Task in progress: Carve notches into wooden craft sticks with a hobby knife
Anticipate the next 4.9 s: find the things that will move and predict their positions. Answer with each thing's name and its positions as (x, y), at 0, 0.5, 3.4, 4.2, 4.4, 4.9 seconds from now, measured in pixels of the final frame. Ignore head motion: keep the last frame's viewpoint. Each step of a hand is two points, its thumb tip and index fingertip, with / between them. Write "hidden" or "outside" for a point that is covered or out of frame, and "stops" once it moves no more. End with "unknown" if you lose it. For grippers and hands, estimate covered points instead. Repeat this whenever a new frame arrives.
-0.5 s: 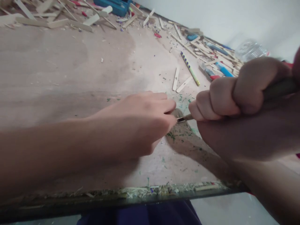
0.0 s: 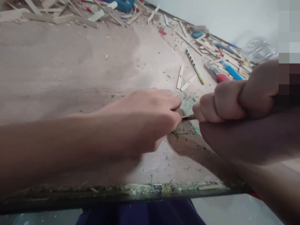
hobby knife with olive handle: (244, 100) (240, 102) (247, 102) (240, 99) (237, 92) (259, 89)
left hand: (163, 122)/(157, 131) (167, 121)/(160, 131) (161, 123)/(158, 131) (172, 120)/(161, 131) (169, 123)/(165, 128) (169, 120)/(164, 132)

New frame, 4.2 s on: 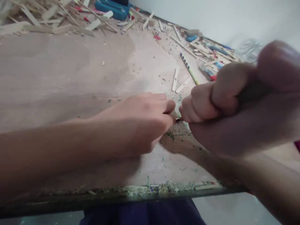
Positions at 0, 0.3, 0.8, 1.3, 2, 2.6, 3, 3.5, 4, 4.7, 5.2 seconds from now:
hobby knife with olive handle: (225, 101) (223, 95) (240, 92) (234, 95) (238, 97) (236, 100) (229, 93) (247, 84) (227, 105) (225, 103) (244, 106)
wooden craft stick: hidden (181, 121) (180, 121) (177, 120) (177, 120) (176, 120) (176, 120) (175, 120) (176, 120) (176, 121) (176, 123)
left hand: (168, 122)/(157, 133) (165, 125)/(161, 130) (164, 122)/(161, 134) (168, 123)/(157, 135) (166, 120)/(159, 130) (168, 120)/(157, 131) (166, 113)/(161, 125) (167, 115)/(162, 125) (170, 115)/(162, 125) (170, 115)/(164, 124) (166, 116)/(163, 125)
right hand: (233, 29)/(228, 90) (263, 29)/(244, 93) unknown

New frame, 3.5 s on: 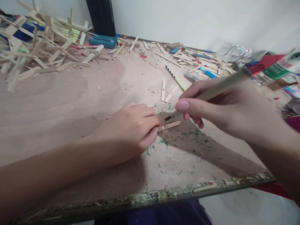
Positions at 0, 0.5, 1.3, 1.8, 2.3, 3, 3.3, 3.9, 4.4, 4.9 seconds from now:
hobby knife with olive handle: (206, 96) (201, 112) (199, 110) (211, 112) (207, 117) (198, 113) (196, 117) (197, 115) (190, 114) (202, 103)
wooden craft stick: (166, 127) (168, 128) (167, 128) (168, 130) (163, 136) (163, 135) (164, 135) (164, 135) (163, 136) (162, 132)
left hand: (158, 124)/(156, 133) (161, 124)/(157, 133) (160, 123)/(158, 132) (158, 125)/(158, 133) (155, 127)/(157, 137) (161, 145)/(170, 126) (166, 145)/(168, 123) (166, 146)/(166, 123) (164, 144)/(165, 122) (161, 128)/(159, 131)
right hand: (174, 96)/(181, 117) (170, 109)/(179, 122) (174, 109)/(179, 121) (177, 115)/(182, 126) (177, 123)/(179, 132) (167, 122)/(176, 126) (166, 127)/(172, 131) (170, 126)/(178, 129) (174, 125)/(175, 124) (186, 113)/(191, 111)

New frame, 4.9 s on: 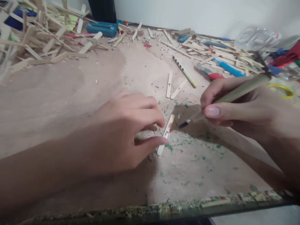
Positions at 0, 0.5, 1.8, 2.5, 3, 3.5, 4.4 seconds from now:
hobby knife with olive handle: (223, 101) (209, 124) (199, 132) stops
wooden craft stick: (166, 134) (173, 137) (171, 135) stops
left hand: (165, 130)/(163, 133) (156, 129)/(157, 144) (150, 127)/(150, 149) (146, 130)/(151, 146) (154, 126)/(149, 148) (154, 126)/(146, 148) (151, 125)/(147, 147)
right hand: (200, 115)/(204, 111) (214, 126)/(202, 123) (204, 137)/(191, 130) (202, 141)/(191, 132) (203, 140)/(181, 129) (202, 139)/(182, 130) (201, 138)/(183, 131)

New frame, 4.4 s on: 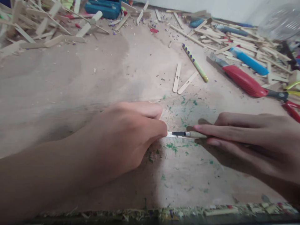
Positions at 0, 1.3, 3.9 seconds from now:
hobby knife with olive handle: (211, 136) (210, 138) (220, 130)
wooden craft stick: (176, 135) (175, 136) (182, 139)
left hand: (154, 123)/(148, 146) (153, 125)/(154, 147) (166, 129)/(169, 139)
right hand: (211, 142)/(189, 132) (209, 143)/(187, 134) (223, 133)/(207, 125)

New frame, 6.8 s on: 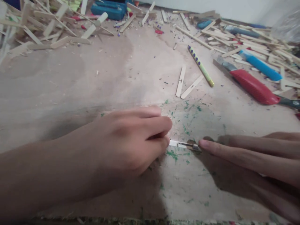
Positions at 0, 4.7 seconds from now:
left hand: (164, 140)/(152, 154) (153, 136)/(156, 151)

